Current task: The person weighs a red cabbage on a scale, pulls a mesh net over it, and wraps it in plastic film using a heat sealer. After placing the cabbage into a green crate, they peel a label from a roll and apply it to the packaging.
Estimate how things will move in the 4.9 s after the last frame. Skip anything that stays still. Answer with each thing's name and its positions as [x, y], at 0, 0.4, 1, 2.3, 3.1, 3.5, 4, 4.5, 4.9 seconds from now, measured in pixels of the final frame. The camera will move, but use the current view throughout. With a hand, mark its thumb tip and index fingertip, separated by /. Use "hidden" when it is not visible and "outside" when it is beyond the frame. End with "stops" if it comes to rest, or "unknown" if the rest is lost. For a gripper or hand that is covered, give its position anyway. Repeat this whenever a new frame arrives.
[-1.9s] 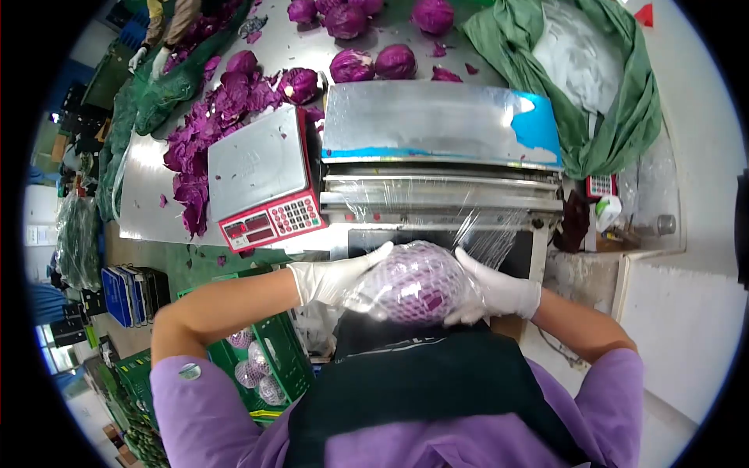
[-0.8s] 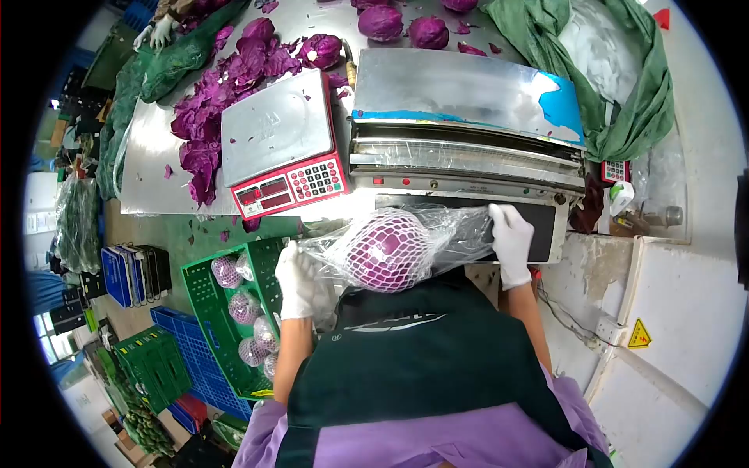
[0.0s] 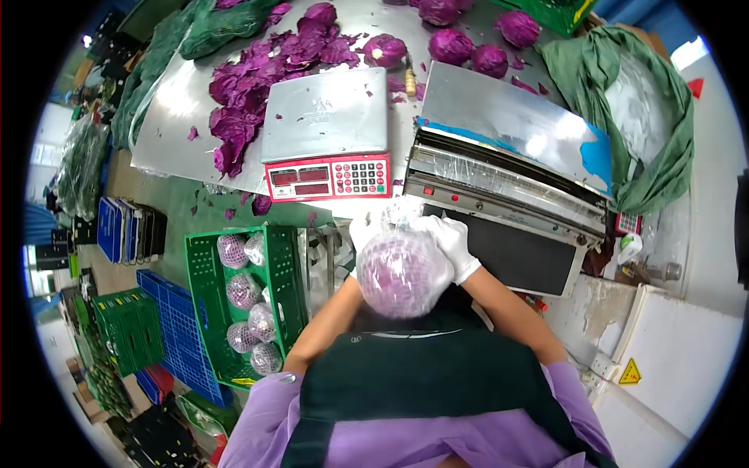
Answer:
red cabbage in net and film: [400, 273] [406, 315] [361, 256] [206, 272] stops
red cabbage: [451, 47] [451, 47] [451, 47] [456, 42] [345, 59] [319, 94] [313, 102] stops
white foam mesh net: hidden hidden hidden hidden hidden [687, 107] [482, 239] [416, 127] [390, 131]
left hand: [387, 212]/[388, 210] [427, 259]/[447, 246] [293, 259]/[317, 238] [458, 41]/[426, 10] [362, 69]/[333, 30] [328, 105]/[301, 58] [468, 103]/[484, 101] [365, 132]/[390, 141] [322, 139]/[334, 138]
right hand: [418, 231]/[415, 223] [363, 286]/[363, 264] [375, 197]/[348, 199] [598, 152]/[584, 147] [636, 103]/[634, 102] [702, 129]/[708, 124] [475, 125]/[472, 121] [463, 109]/[452, 133] [409, 85]/[409, 98]

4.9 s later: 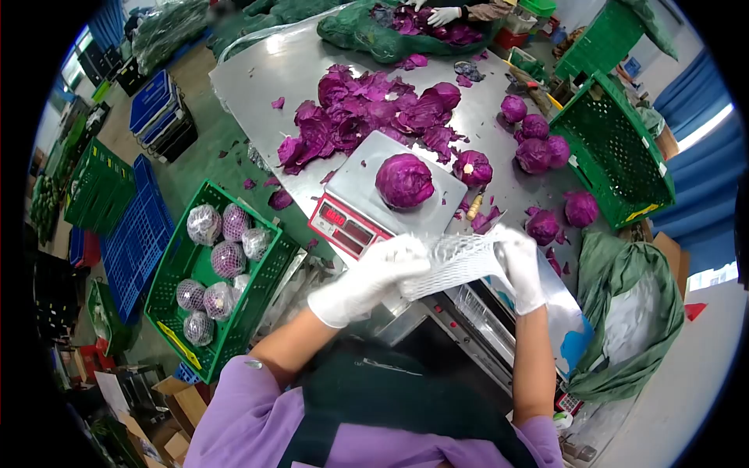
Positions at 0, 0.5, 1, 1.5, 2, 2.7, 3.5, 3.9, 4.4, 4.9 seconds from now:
red cabbage: [404, 181] [400, 178] [415, 226] [455, 268] [475, 268] [533, 294] [552, 316] stops
white foam mesh net: [454, 262] [400, 185] [417, 254] [456, 272] [481, 271] [535, 297] [551, 313] [551, 313] [551, 313] [557, 314]
clear plastic film: [485, 342] [485, 342] [485, 342] [485, 342] [485, 342] [485, 342] [485, 342] [492, 338] [536, 375] [520, 333]
left hand: [414, 244]/[419, 246] [369, 150]/[401, 162] [376, 190]/[422, 198] [445, 244]/[466, 237] [488, 286]/[497, 263] [537, 266]/[541, 275] [481, 286]/[505, 276] [474, 290]/[492, 292] [544, 352]/[544, 342] [552, 328]/[577, 286]
right hand: [488, 235]/[480, 243] [424, 157]/[410, 156] [457, 225]/[446, 235] [502, 212]/[495, 225] [535, 280]/[524, 287] [560, 300]/[551, 278] [559, 383]/[576, 365] [545, 381]/[549, 368] [595, 417]/[588, 415] [563, 341]/[579, 305]

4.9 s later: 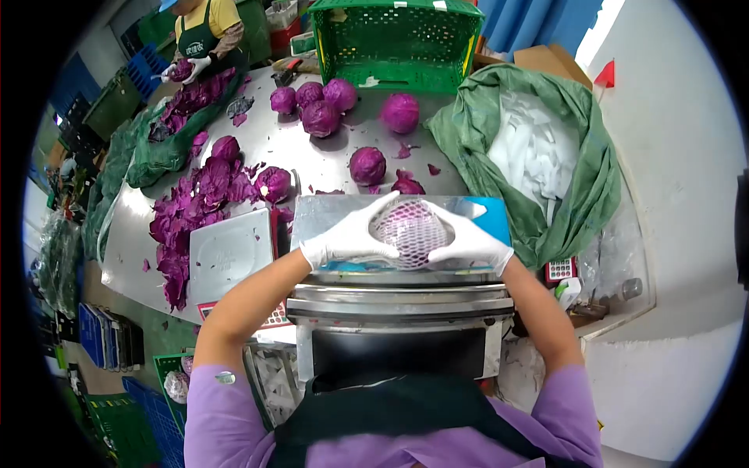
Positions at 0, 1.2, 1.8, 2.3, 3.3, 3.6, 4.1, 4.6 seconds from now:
red cabbage: [411, 233] [364, 353] [368, 362] [343, 363] stops
white foam mesh net: [411, 233] [367, 353] [369, 364] [345, 364] stops
clear plastic film: [407, 275] [396, 291] stops
left hand: [397, 259]/[397, 194] [297, 351]/[303, 356] [294, 352]/[300, 357] [278, 351]/[284, 358] [276, 344]/[282, 350] [276, 344]/[281, 350] [275, 341]/[280, 350] [276, 341]/[283, 343]
right hand: [431, 256]/[423, 205] [455, 355]/[463, 338] [440, 388]/[447, 376] [428, 332]/[422, 338] [393, 375]/[396, 367] [405, 391]/[410, 386] [432, 378]/[427, 384] [412, 394]/[416, 396]

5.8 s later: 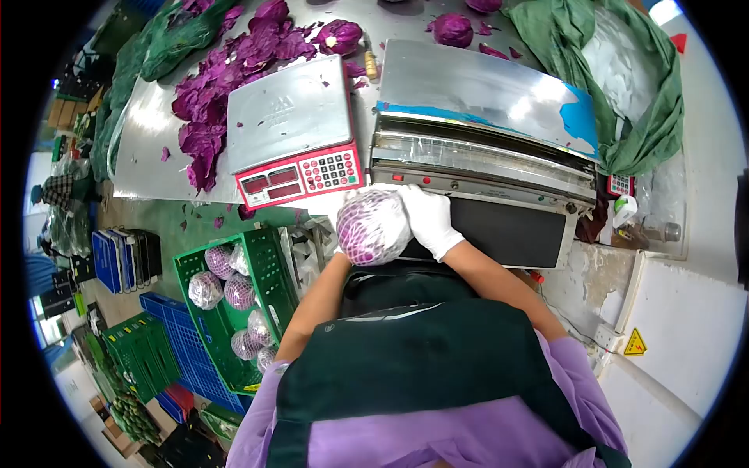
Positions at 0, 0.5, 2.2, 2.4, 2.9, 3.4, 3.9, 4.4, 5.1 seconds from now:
red cabbage: [373, 227] [388, 290] [226, 332] [227, 317] stops
red cabbage: hidden [319, 26] [319, 26] [319, 26] [306, 36] [266, 20] [282, 85] [284, 93] [282, 97]
white foam mesh net: [373, 227] [388, 290] [226, 332] [227, 317] stops
white foam mesh net: hidden hidden hidden hidden hidden hidden hidden [609, 81] [412, 121]
left hand: [353, 190]/[361, 192] [405, 209]/[406, 221] [203, 338]/[216, 320] [193, 234]/[204, 218] [311, 17]/[282, 46] [238, 20]/[274, 6] [241, 72]/[274, 52] [295, 100]/[260, 63] [400, 95]/[404, 82]
right hand: [401, 197]/[399, 190] [393, 234]/[407, 228] [330, 207]/[324, 218] [353, 205]/[346, 210] [519, 146]/[505, 146] [533, 123]/[519, 126] [527, 123]/[515, 122] [619, 85]/[613, 83] [513, 116]/[496, 101]

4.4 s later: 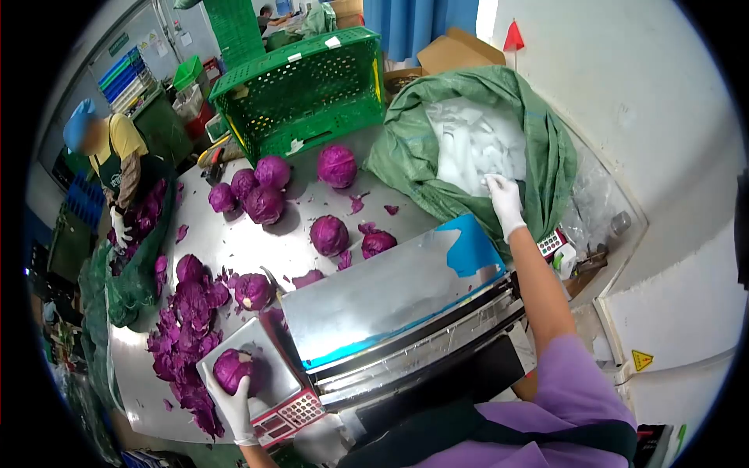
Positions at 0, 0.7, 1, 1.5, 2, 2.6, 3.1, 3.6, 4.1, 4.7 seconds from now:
red cabbage: [235, 371] [236, 375] [236, 375] [236, 375] [236, 375] [236, 375] [217, 423] [346, 402] [397, 311] [390, 293]
white foam mesh net: [477, 173] [326, 386] [356, 457] [397, 436] [310, 355] [262, 353] [238, 414] [349, 382] [391, 312] [388, 296]
left hand: [246, 379]/[205, 360] [305, 380]/[303, 362] [292, 399]/[314, 369] [284, 433]/[282, 407] [284, 431]/[296, 425] [231, 401]/[243, 408] [210, 433]/[211, 420] [290, 415]/[301, 393] [352, 330]/[356, 312] [311, 393]/[332, 375]
right hand: [486, 176]/[481, 176] [375, 384]/[357, 384] [321, 417]/[308, 390] [310, 428]/[300, 420] [308, 413]/[301, 408] [235, 321]/[243, 318] [217, 419]/[216, 425] [315, 352]/[310, 358] [419, 286]/[400, 273] [508, 299]/[479, 299]

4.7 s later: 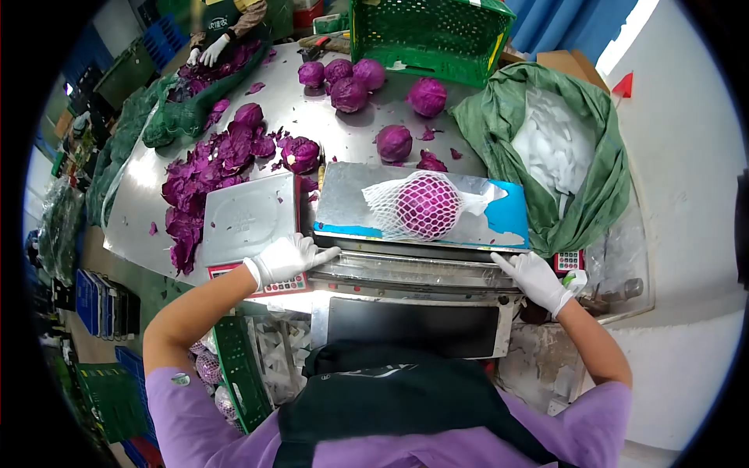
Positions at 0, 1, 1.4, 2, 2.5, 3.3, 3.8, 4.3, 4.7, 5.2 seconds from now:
red cabbage: [427, 205] [429, 207] [417, 294] [395, 322] [345, 333] [319, 383] [328, 377] [213, 420] [207, 357] hidden
white foam mesh net: [424, 206] [429, 207] [415, 294] [395, 322] [347, 333] [319, 383] [329, 377] [214, 420] [207, 358] hidden
clear plastic film: [415, 271] [426, 235] [413, 277] [412, 270] stops
left hand: [307, 253]/[336, 245] [418, 205]/[404, 158] [412, 251]/[410, 277] [321, 333]/[324, 334] [251, 317]/[259, 322] [310, 331]/[317, 328] [292, 333]/[312, 329] [195, 416]/[197, 408] [198, 344]/[198, 339] [397, 135]/[374, 121]
right hand: [520, 269]/[497, 252] [452, 230]/[449, 174] [451, 272]/[427, 286] [478, 330]/[474, 331] [432, 308]/[431, 316] [284, 348]/[280, 340] [256, 362]/[252, 362] [343, 263]/[320, 276] [379, 254]/[369, 254] [553, 154]/[549, 153]

